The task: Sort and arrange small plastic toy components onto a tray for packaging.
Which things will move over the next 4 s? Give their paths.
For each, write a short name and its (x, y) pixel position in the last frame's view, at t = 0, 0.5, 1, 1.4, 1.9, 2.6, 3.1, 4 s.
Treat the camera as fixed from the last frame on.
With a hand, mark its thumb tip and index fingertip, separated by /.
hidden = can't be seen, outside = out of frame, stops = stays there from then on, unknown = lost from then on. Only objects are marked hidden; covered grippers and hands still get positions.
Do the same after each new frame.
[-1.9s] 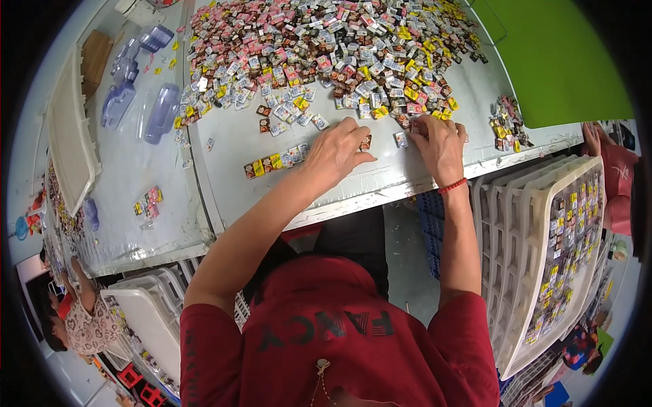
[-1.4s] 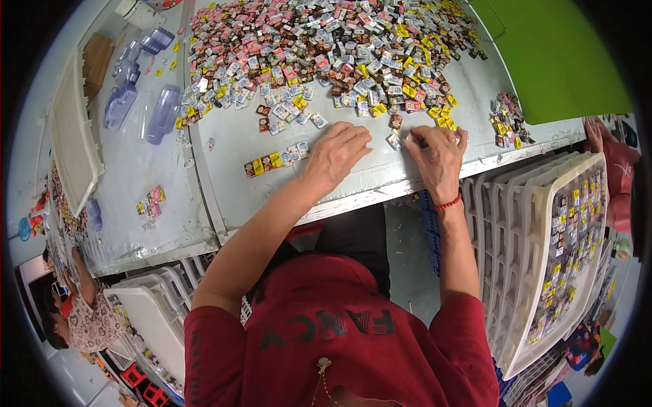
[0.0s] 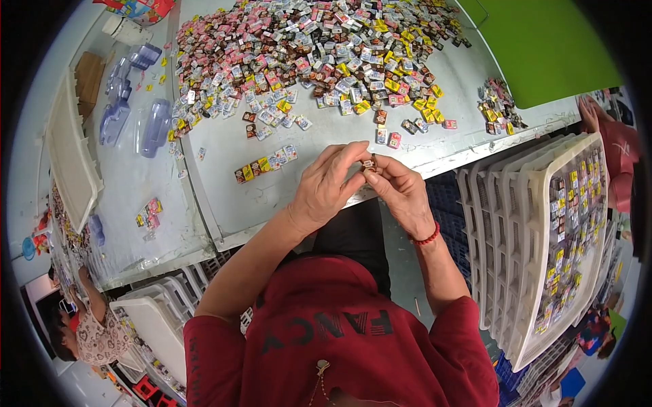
brown miniature toy carton: (368, 164) (363, 167) (369, 172) (398, 154) (507, 106) hidden hidden hidden
white and blue miniature toy carton: (381, 135) (381, 135) (381, 135) (381, 135) (381, 135) (379, 149) (380, 149) hidden
black miniature toy carton: (409, 126) (409, 126) (409, 126) (409, 126) (409, 126) (409, 126) (405, 128) (371, 152)
left hand: (364, 171)/(364, 142) (367, 179)/(365, 142) (369, 183)/(362, 146) (362, 187)/(355, 149) (346, 180)/(346, 163) (378, 159)/(382, 139) (383, 158)/(385, 140) (370, 184)/(367, 172)
right hand: (370, 176)/(361, 160) (372, 168)/(359, 161) (383, 168)/(363, 161) (410, 152)/(397, 145) (503, 108)/(508, 108) (399, 152)/(402, 136) (410, 144)/(413, 129) (383, 157)/(381, 141)

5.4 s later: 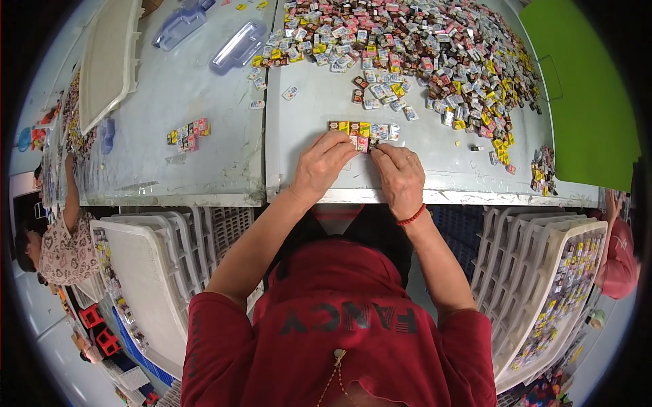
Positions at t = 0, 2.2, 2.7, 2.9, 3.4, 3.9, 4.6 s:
clear blister tray with a row of colorful toy cartons: (363, 131) (197, 125) (185, 133) stops
white and blue miniature toy carton: (354, 141) (196, 137) hidden hidden hidden hidden hidden
pink miniature toy carton: (363, 143) (201, 135) hidden hidden hidden hidden hidden
black miniature toy carton: (373, 144) (208, 132) hidden hidden hidden hidden hidden
clear plastic blister tray: hidden (243, 49) (243, 49) (246, 43) (235, 44) (235, 46) (342, 149)
left hand: (354, 154)/(352, 147) (173, 121)/(170, 113) (217, 81)/(212, 76) (264, 52)/(256, 46) (248, 47)/(249, 45) (231, 35)/(230, 40) (355, 117)/(358, 94)
right hand: (378, 161)/(376, 152) (225, 111)/(231, 101) (253, 135)/(256, 117) (292, 148)/(288, 131) (312, 162)/(307, 151) (322, 155)/(317, 143) (390, 113)/(392, 94)

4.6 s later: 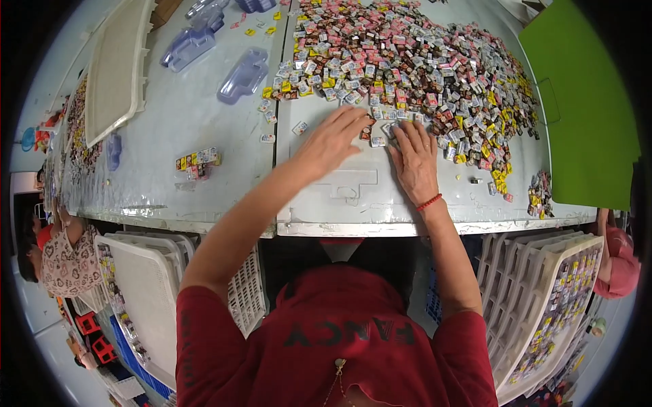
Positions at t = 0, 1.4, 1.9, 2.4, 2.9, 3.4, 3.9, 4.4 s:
brown miniature toy carton: (366, 133) (370, 144) (374, 146) (377, 150) hidden hidden hidden hidden
white and blue miniature toy carton: (378, 141) (378, 141) (390, 151) (393, 151) (390, 153) (347, 183) (337, 178) (335, 173)
left hand: (359, 152)/(363, 130) (366, 152)/(372, 139) (376, 157)/(378, 139) (371, 159)/(378, 142) (381, 157)/(387, 142) (342, 184)/(350, 170) (338, 184)/(341, 171) (341, 187)/(339, 164)
right hand: (392, 147)/(394, 129) (402, 149)/(398, 136) (397, 151)/(397, 139) (406, 154)/(407, 143) (396, 156)/(395, 140) (362, 182)/(360, 164) (355, 184)/(356, 173) (350, 185)/(350, 174)

